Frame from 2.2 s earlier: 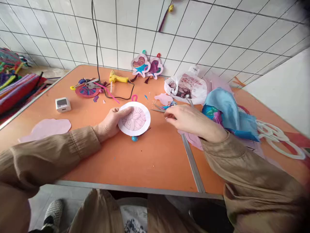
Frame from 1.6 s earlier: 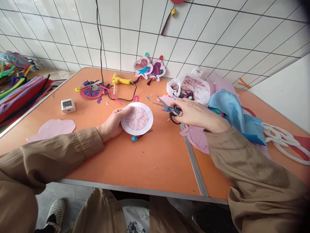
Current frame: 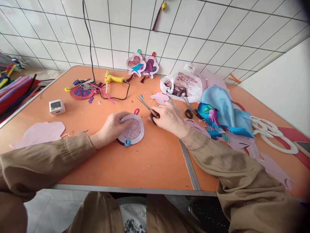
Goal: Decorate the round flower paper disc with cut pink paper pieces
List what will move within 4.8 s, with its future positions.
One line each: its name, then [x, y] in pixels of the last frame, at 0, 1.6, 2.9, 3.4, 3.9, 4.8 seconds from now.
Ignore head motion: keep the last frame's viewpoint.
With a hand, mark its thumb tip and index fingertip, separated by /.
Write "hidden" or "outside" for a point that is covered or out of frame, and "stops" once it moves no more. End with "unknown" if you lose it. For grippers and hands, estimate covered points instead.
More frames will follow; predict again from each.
small pink paper piece: [160, 98] [160, 98] [160, 98] [160, 98] [160, 98] [152, 92]
pink oval paper with cut-out loops: [198, 128] [198, 128] [192, 134] [185, 133] stops
left hand: [135, 120]/[133, 118] [140, 142]/[143, 141] [143, 147]/[146, 140] [140, 142]/[148, 139] [142, 149]/[144, 145] [122, 85]/[133, 101]
right hand: [153, 115]/[154, 116] [156, 116]/[158, 118] [187, 124]/[194, 125] [199, 116]/[196, 114] unknown

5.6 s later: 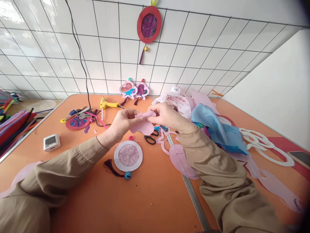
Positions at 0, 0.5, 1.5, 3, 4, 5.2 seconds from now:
black-handled scissors: [149, 137] [149, 137] [149, 137] [149, 137] [145, 130] [145, 109]
small pink paper piece: [143, 124] [141, 124] [143, 124] [142, 116] [134, 113] [129, 105]
left hand: [149, 116]/[140, 119] [138, 105]/[146, 123] [148, 121]/[145, 126] [144, 116]/[139, 121] [138, 114]/[135, 115] [131, 106]/[129, 107]
right hand: [144, 118]/[150, 118] [145, 116]/[146, 119] [141, 121]/[143, 122] [139, 124]/[142, 119] [152, 137]/[149, 133] [143, 114]/[143, 114]

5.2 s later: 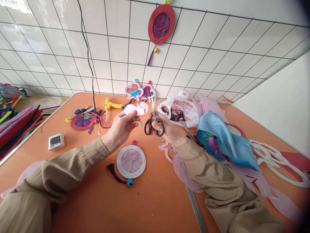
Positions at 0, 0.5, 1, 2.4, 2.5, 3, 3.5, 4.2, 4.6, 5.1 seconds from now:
black-handled scissors: [154, 118] [145, 122] [144, 126] [154, 121] [159, 119] [166, 114] [164, 112] [160, 116] [166, 111] [163, 114]
small pink paper piece: [136, 109] [133, 104] [134, 108] [135, 109] [143, 116] [147, 117] [149, 121] [147, 126] [148, 122] [148, 123]
left hand: [138, 111]/[136, 112] [136, 107]/[132, 107] [138, 109]/[135, 111] [139, 110]/[136, 112] [146, 115]/[141, 118] [150, 121]/[146, 125] [148, 125]/[145, 128] [149, 128]/[145, 128] [149, 120]/[142, 122] [152, 122]/[147, 123]
right hand: [150, 122]/[150, 120] [141, 131]/[139, 124] [141, 132]/[137, 128] [145, 127]/[146, 121] [147, 124]/[151, 119] [152, 117]/[160, 115] [151, 120]/[157, 114] [147, 124]/[154, 117] [154, 119]/[159, 112] [150, 120]/[157, 114]

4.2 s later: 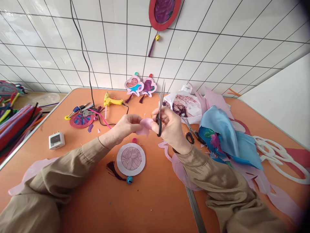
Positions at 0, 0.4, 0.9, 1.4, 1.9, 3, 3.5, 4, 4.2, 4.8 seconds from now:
black-handled scissors: [160, 115] [166, 109] [163, 112] [166, 110] [166, 109] [156, 118] [162, 113] [160, 118] [161, 116] [162, 113]
left hand: [148, 128]/[144, 127] [148, 120]/[141, 120] [151, 122]/[146, 122] [150, 124]/[149, 122] [139, 121]/[151, 121] [149, 117]/[144, 124] [150, 117]/[144, 125] [145, 112]/[141, 121] [146, 113]/[141, 123] [152, 120]/[147, 126]
right hand: [146, 123]/[153, 116] [153, 118]/[159, 110] [149, 119]/[157, 112] [154, 118]/[158, 110] [153, 117]/[158, 110] [142, 129]/[151, 118] [149, 123]/[156, 115] [146, 127]/[153, 115] [145, 126]/[153, 115] [148, 124]/[158, 116]

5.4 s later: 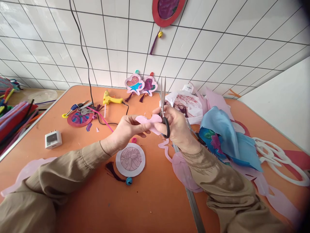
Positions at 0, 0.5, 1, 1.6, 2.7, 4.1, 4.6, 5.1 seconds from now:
black-handled scissors: [163, 115] [160, 114] [161, 115] [159, 115] [146, 125] [156, 118] [145, 126] [146, 126]
small pink paper piece: [150, 122] [149, 120] [146, 117] [145, 117] [135, 107] [135, 106] [135, 107] [135, 109]
left hand: [152, 119]/[150, 127] [154, 122]/[149, 127] [151, 121]/[148, 125] [152, 121]/[147, 125] [141, 110]/[138, 114] [143, 109]/[136, 116] [141, 108]/[137, 115] [143, 111]/[139, 118]
right hand: [149, 125]/[156, 115] [146, 126]/[154, 117] [146, 124]/[153, 116] [145, 125]/[152, 118] [140, 132]/[137, 129] [149, 123]/[146, 119] [140, 134]/[136, 128] [140, 134]/[137, 132]

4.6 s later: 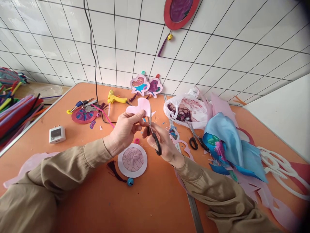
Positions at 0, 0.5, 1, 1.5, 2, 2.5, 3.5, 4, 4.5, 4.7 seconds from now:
black-handled scissors: [151, 127] [151, 128] [151, 127] [151, 128] [152, 127] [151, 127] [172, 117] [173, 117] [166, 119] [162, 128]
small pink paper piece: [141, 107] [142, 110] [142, 110] [142, 110] [141, 109] [141, 107] [153, 123] [153, 124] [152, 121] [151, 120]
left hand: [149, 109]/[143, 115] [150, 112]/[145, 118] [152, 116]/[144, 119] [146, 114]/[144, 119] [146, 113]/[144, 118] [144, 107]/[141, 113] [157, 119]/[148, 126] [159, 124]/[152, 128] [157, 116]/[151, 124] [155, 114]/[152, 124]
right hand: [146, 135]/[141, 129] [146, 135]/[142, 133] [147, 136]/[145, 136] [148, 135]/[144, 135] [148, 135]/[145, 135] [147, 135]/[144, 132] [156, 120]/[162, 116] [156, 119]/[162, 115] [166, 123]/[153, 121] [160, 134]/[148, 133]

